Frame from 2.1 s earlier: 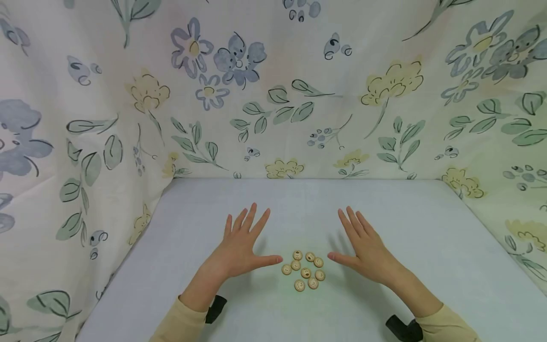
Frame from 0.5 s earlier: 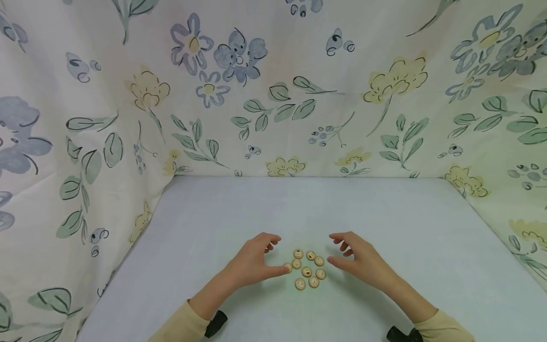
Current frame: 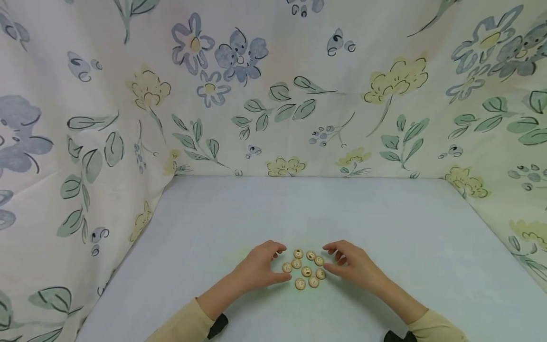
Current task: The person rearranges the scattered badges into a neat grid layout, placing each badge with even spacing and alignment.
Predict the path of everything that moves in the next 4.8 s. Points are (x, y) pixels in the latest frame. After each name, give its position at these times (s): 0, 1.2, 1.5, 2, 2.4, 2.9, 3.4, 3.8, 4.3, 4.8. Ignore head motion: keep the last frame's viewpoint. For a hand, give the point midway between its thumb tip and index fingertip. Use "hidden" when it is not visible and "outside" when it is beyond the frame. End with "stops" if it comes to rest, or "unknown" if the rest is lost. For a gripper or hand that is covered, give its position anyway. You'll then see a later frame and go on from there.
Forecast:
round wooden badge: (320, 260) (320, 260) (319, 260) (318, 260) (318, 261) (318, 260) (312, 247) (300, 227) (291, 212) (286, 207)
right hand: (324, 260) (319, 263) (318, 263) (317, 264) (317, 264) (318, 263) (312, 251) (299, 230) (290, 212) (285, 207)

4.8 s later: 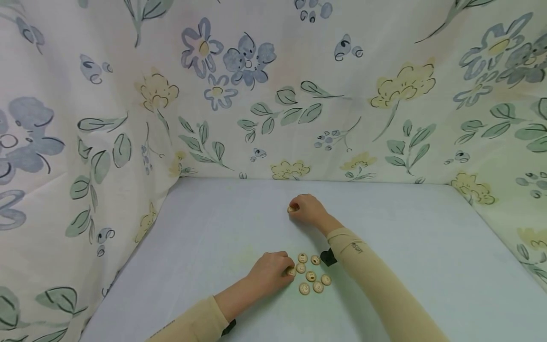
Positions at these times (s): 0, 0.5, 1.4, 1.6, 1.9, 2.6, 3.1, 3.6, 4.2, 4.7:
right hand: (290, 210) (290, 210) (290, 211) (290, 211) (291, 210) (298, 209) (307, 220) (313, 236) (323, 255) (325, 265)

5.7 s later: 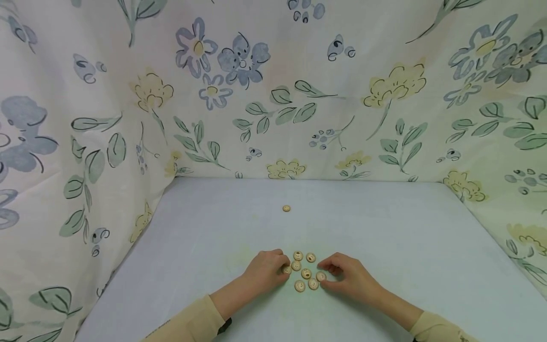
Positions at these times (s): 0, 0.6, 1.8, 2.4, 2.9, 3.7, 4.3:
round wooden badge: (320, 276) (321, 276) (321, 274) (321, 261) (321, 245) (314, 219) (310, 209)
right hand: (320, 277) (320, 279) (320, 277) (320, 265) (319, 248) (313, 220) (309, 211)

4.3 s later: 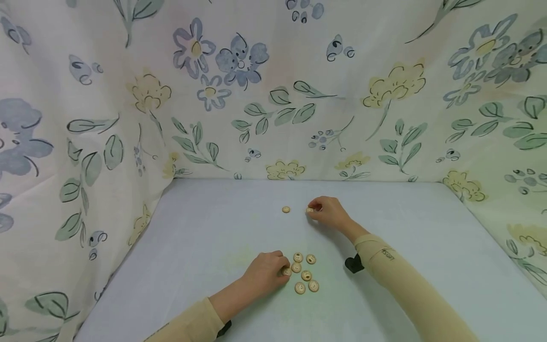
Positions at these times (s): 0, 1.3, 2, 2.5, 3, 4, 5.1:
right hand: (309, 212) (306, 212) (307, 211) (308, 211) (310, 215) (316, 247) (316, 280)

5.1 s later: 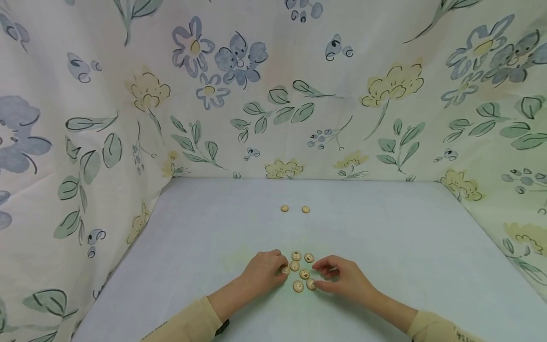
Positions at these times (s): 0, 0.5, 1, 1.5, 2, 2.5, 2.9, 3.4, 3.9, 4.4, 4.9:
round wooden badge: (311, 284) (311, 284) (311, 284) (311, 284) (312, 283) (313, 282) (317, 276) (324, 255) (330, 230) (326, 216) (327, 210)
right hand: (314, 278) (312, 284) (311, 288) (310, 288) (310, 287) (312, 285) (316, 279) (325, 258) (331, 233) (327, 218) (329, 212)

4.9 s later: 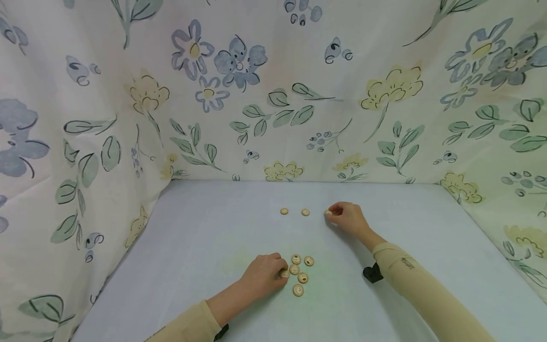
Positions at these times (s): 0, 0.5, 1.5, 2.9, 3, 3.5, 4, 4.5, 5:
right hand: (329, 214) (326, 213) (326, 214) (324, 217) (323, 218) (316, 236) (313, 255) (310, 263) (308, 263)

